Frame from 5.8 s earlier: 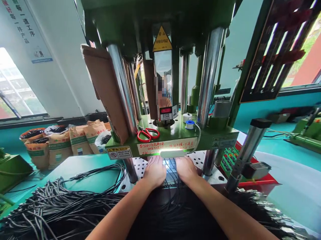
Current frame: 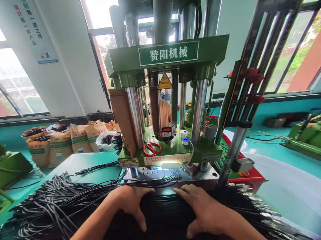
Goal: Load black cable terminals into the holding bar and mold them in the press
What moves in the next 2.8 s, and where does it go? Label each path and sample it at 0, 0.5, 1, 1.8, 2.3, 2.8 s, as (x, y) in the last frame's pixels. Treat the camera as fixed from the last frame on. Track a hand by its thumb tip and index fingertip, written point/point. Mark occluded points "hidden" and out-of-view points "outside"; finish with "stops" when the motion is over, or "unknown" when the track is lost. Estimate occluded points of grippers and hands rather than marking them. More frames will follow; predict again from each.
left hand: (144, 236)/(155, 190) (148, 209)/(150, 198) (151, 203)/(153, 195) (153, 196)/(152, 192) (150, 190)/(150, 193) (151, 191)/(153, 191)
right hand: (191, 238)/(177, 190) (170, 214)/(166, 194) (167, 192)/(167, 197) (167, 195)/(158, 189) (166, 191)/(155, 180) (173, 188)/(168, 188)

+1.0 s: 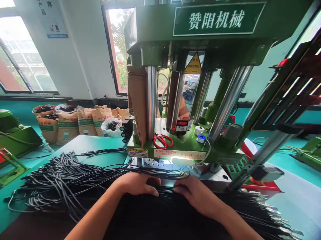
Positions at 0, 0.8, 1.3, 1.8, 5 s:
left hand: (158, 195)/(159, 186) (160, 188)/(158, 184) (156, 181)/(156, 184) (157, 182)/(159, 182) (210, 226)/(205, 225)
right hand: (175, 186)/(174, 191) (174, 189)/(165, 181) (173, 185)/(162, 172) (181, 183)/(175, 181) (177, 170)/(180, 169)

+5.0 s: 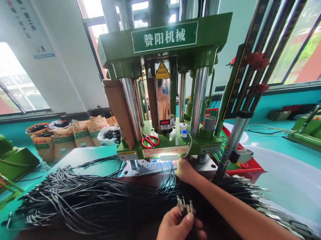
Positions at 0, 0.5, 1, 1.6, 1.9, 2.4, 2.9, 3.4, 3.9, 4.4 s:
long dark metal holding bar: hidden (196, 165) (212, 209) (202, 205) (202, 205) (210, 208) (207, 210) (204, 212) (209, 210) (210, 212)
small bunch of black cables with metal terminals: (185, 211) (186, 211) (191, 217) (193, 219) (193, 220) (196, 219) (197, 218) (196, 218) (191, 210) (187, 216)
left hand: (192, 212)/(191, 214) (194, 214)/(192, 217) (205, 219)/(201, 231) (212, 223)/(204, 238) (213, 224)/(205, 239) (209, 226)/(208, 235) (213, 222)/(206, 229) (213, 224)/(208, 233) (204, 218)/(203, 220) (202, 211)/(198, 223)
right hand: (168, 169)/(171, 167) (205, 182)/(192, 177) (221, 212)/(208, 201) (209, 208)/(199, 197) (208, 209)/(198, 198) (216, 212)/(205, 200) (214, 214)/(203, 205) (213, 217)/(203, 205) (218, 217)/(207, 205) (219, 217)/(208, 205)

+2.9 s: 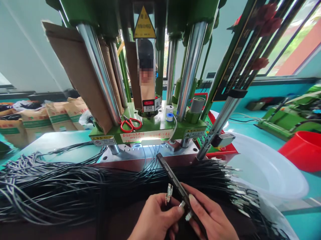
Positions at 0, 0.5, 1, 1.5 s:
small bunch of black cables with metal terminals: (173, 200) (171, 201) (167, 194) (163, 200)
left hand: (187, 204)/(180, 209) (187, 206)/(181, 212) (179, 201)/(178, 202) (177, 195)/(173, 204)

